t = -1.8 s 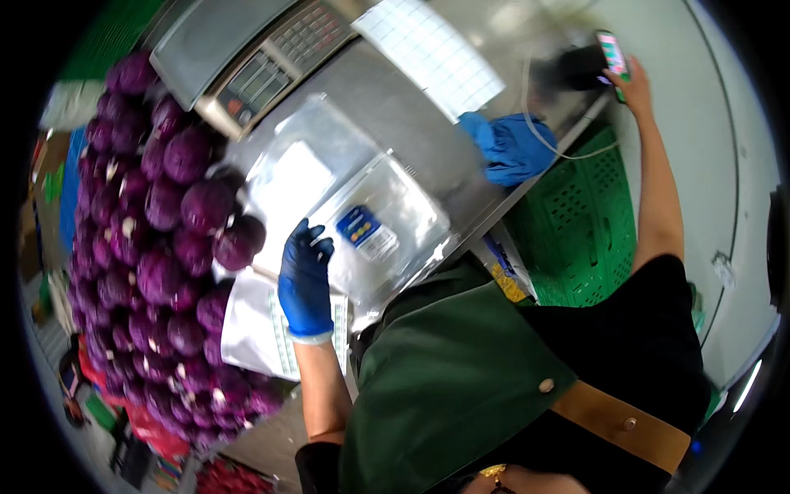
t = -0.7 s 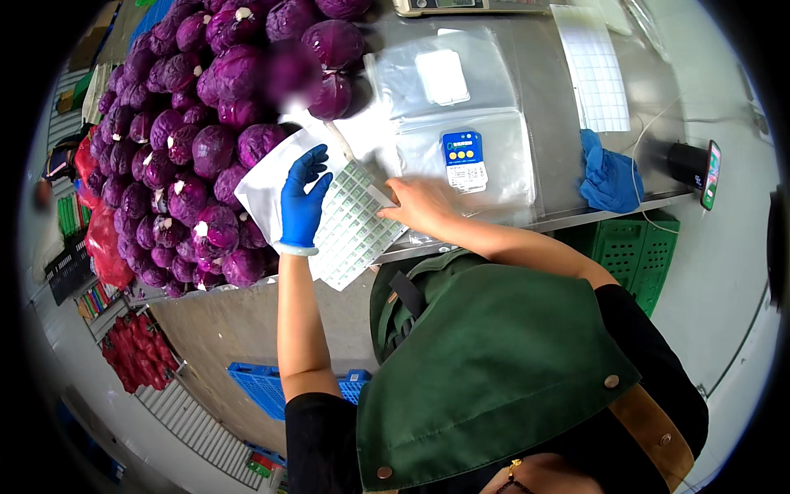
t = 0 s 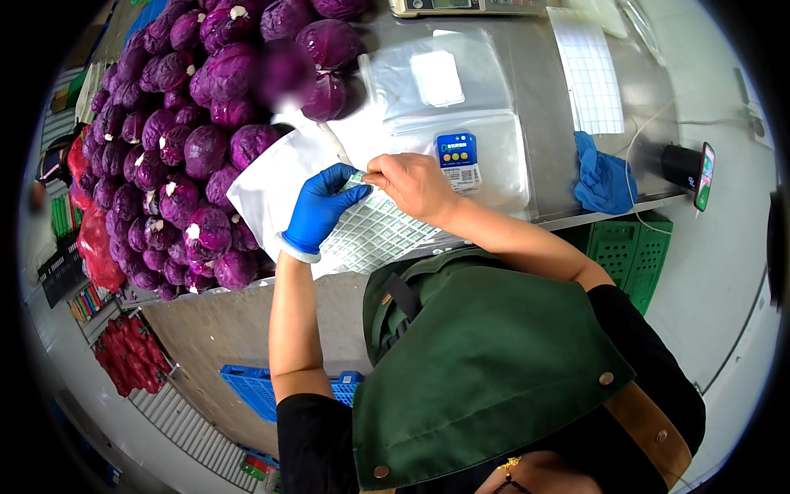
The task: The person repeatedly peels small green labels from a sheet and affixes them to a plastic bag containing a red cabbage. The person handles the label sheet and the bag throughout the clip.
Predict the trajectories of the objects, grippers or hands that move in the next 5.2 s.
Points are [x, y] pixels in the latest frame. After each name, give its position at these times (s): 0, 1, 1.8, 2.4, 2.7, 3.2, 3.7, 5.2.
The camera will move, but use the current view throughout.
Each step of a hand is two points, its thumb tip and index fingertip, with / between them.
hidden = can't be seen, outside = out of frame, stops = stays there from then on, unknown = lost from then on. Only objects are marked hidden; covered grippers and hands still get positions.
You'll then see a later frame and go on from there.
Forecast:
sheet of green labels: [373, 226] [352, 212] [352, 212] [352, 212] [349, 220] [409, 182] [419, 158] [387, 158]
clear plastic bag with blue label: hidden hidden [457, 170] [436, 83] [436, 67] stops
left hand: [364, 191]/[364, 182] [403, 148]/[407, 146] [356, 112]/[359, 110] [363, 118]/[372, 116] [353, 204]/[366, 187] [364, 169]/[365, 161] [356, 166]/[347, 136] [354, 138]/[351, 121]
right hand: [369, 180]/[377, 170] [468, 144]/[469, 141] [459, 144]/[464, 136] [493, 106]/[507, 97] [427, 182]/[432, 149] [416, 157]/[444, 154] [457, 133]/[469, 131] [427, 148]/[422, 124]

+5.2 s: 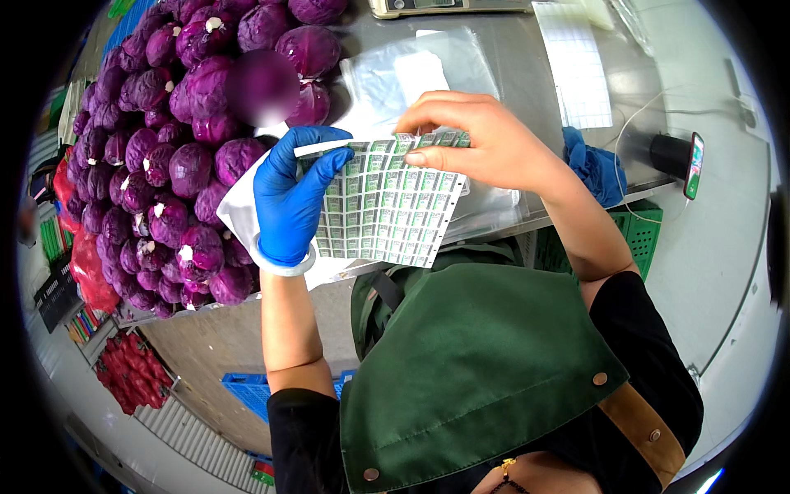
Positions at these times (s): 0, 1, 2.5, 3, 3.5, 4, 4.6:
sheet of green labels: [385, 200] [348, 213] [335, 185] stops
clear plastic bag with blue label: [484, 207] [484, 207] [444, 174] [424, 81] hidden hidden hidden
clear plastic bag with blue label: hidden hidden hidden [447, 178] [422, 87] [422, 81] hidden
small green labels: hidden [475, 115] [446, 149] [437, 140] [448, 136] [442, 133] hidden
left hand: [343, 155]/[339, 137] [326, 143]/[328, 138] [417, 203]/[420, 186] [414, 188]/[410, 173] [341, 115]/[348, 113] [418, 190]/[417, 181] [419, 197]/[420, 184]
right hand: [418, 162]/[412, 137] [467, 88]/[463, 78] [451, 144]/[461, 140] [438, 148]/[443, 132] [452, 133]/[456, 123] [442, 133]/[451, 122] [441, 140]/[439, 123]

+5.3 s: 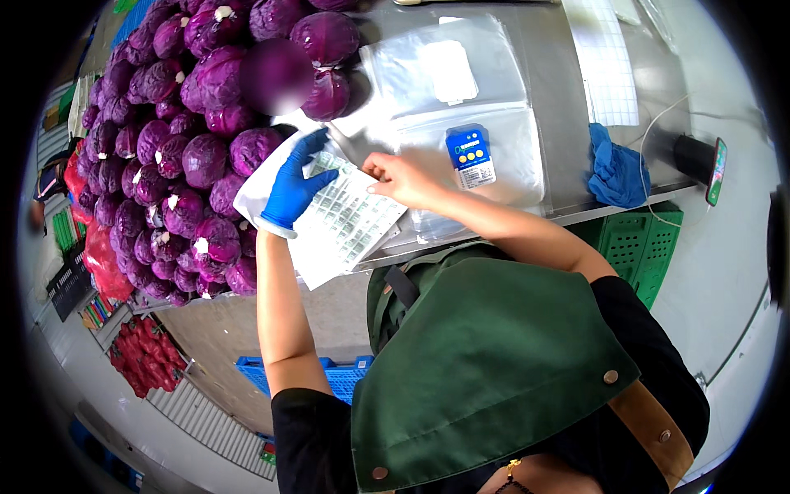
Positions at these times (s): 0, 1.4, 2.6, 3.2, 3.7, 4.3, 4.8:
sheet of green labels: [346, 210] [363, 202] [363, 202] [363, 202] [396, 204] [415, 187] [414, 187]
clear plastic bag with blue label: [472, 163] [472, 163] [447, 77] hidden hidden hidden hidden
clear plastic bag with blue label: hidden hidden [467, 169] [448, 74] stops
left hand: [334, 172]/[325, 135] [438, 208]/[440, 187] [363, 117]/[365, 116] [364, 119]/[365, 113] [369, 181]/[360, 169] [359, 173]/[352, 155] [365, 166]/[358, 150]
right hand: [369, 193]/[365, 176] [459, 147]/[472, 141] [463, 139]/[466, 126] [515, 97]/[527, 87] [415, 206]/[419, 155] [458, 132]/[475, 108] [440, 152]/[444, 99]

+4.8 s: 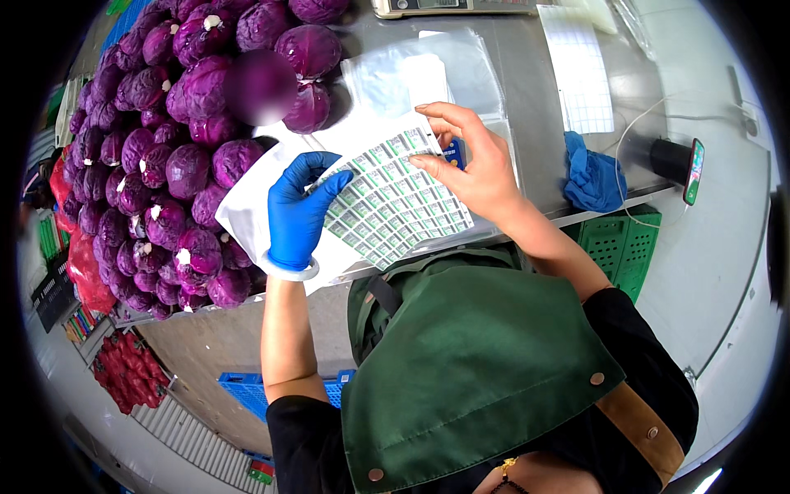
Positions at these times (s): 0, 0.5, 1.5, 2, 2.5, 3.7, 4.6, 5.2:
sheet of green labels: [393, 195] [400, 206] [373, 222] [341, 224] [335, 198] stops
clear plastic bag with blue label: [457, 158] [457, 158] [457, 158] [457, 158] [457, 158] [444, 178] [446, 174] [425, 84]
left hand: [345, 178]/[338, 162] [336, 184]/[326, 164] [341, 178]/[338, 168] [330, 179]/[327, 165] [421, 222]/[421, 207] [414, 205]/[413, 191] [416, 198]/[415, 187] [420, 206]/[421, 187]
right hand: [417, 163]/[422, 111] [431, 150]/[434, 144] [381, 182]/[397, 162] [444, 132]/[445, 134] [439, 150]/[450, 149] [439, 152]/[443, 144] [442, 139]/[446, 124] [438, 149]/[441, 136]

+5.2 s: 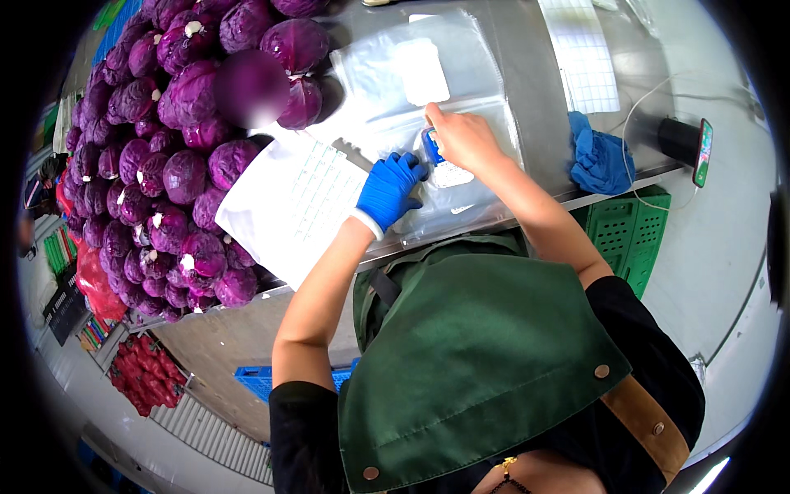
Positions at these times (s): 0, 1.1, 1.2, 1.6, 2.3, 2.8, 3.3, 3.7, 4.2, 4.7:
sheet of green labels: [327, 191] [327, 191] [327, 191] [333, 180] [358, 207] [332, 209] stops
clear plastic bag with blue label: [447, 167] [448, 159] [419, 70] [420, 70] [420, 70] [420, 70] hidden hidden hidden hidden
clear plastic bag with blue label: hidden hidden [448, 161] [448, 161] [448, 161] [448, 161] [448, 159] [423, 70] hidden hidden
clear plastic bag with blue label: hidden hidden hidden hidden hidden hidden hidden [448, 165] [447, 158] [420, 72]
left hand: [422, 195]/[422, 175] [388, 144]/[389, 138] [335, 111]/[337, 102] [271, 148]/[260, 133] [334, 164]/[335, 164] [355, 169]/[349, 155] [403, 159]/[405, 156] [414, 179]/[408, 166] [415, 192]/[419, 176] [357, 123]/[356, 121]
right hand: [438, 135]/[440, 122] [464, 93]/[469, 75] [447, 106]/[451, 87] [342, 148]/[340, 129] [345, 145]/[357, 131] [442, 132]/[446, 135] [462, 126]/[469, 118] [429, 136]/[435, 122] [456, 109]/[462, 103] [438, 133]/[442, 121]

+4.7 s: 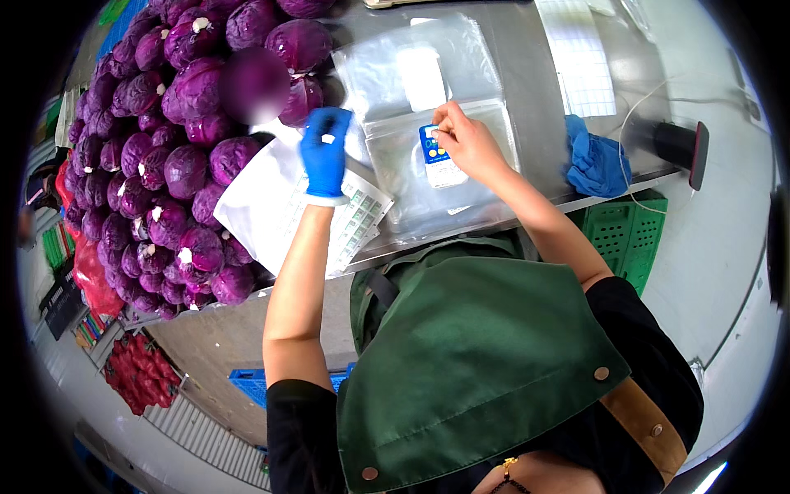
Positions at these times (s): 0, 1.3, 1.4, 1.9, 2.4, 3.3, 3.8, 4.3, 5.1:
sheet of green labels: [346, 212] [368, 209] [375, 205] [393, 195] [389, 197] [374, 207] [337, 199] [318, 189] [318, 189]
clear plastic bag with blue label: hidden [458, 162] [458, 162] [458, 162] [458, 162] [458, 162] [458, 162] [443, 161] [420, 79]
left hand: [357, 123]/[356, 120] [336, 175]/[332, 167] [338, 177]/[336, 168] [338, 181]/[325, 156] [321, 163]/[327, 161] [342, 162]/[343, 152] [341, 159]/[337, 140] [407, 170]/[408, 165] [409, 169]/[410, 165]
right hand: [436, 134]/[441, 122] [393, 185]/[383, 132] [389, 182]/[378, 131] [412, 149]/[419, 144] [419, 143]/[442, 148] [388, 167]/[391, 150] [440, 137]/[445, 141] [446, 127]/[446, 123] [445, 127]/[456, 119]

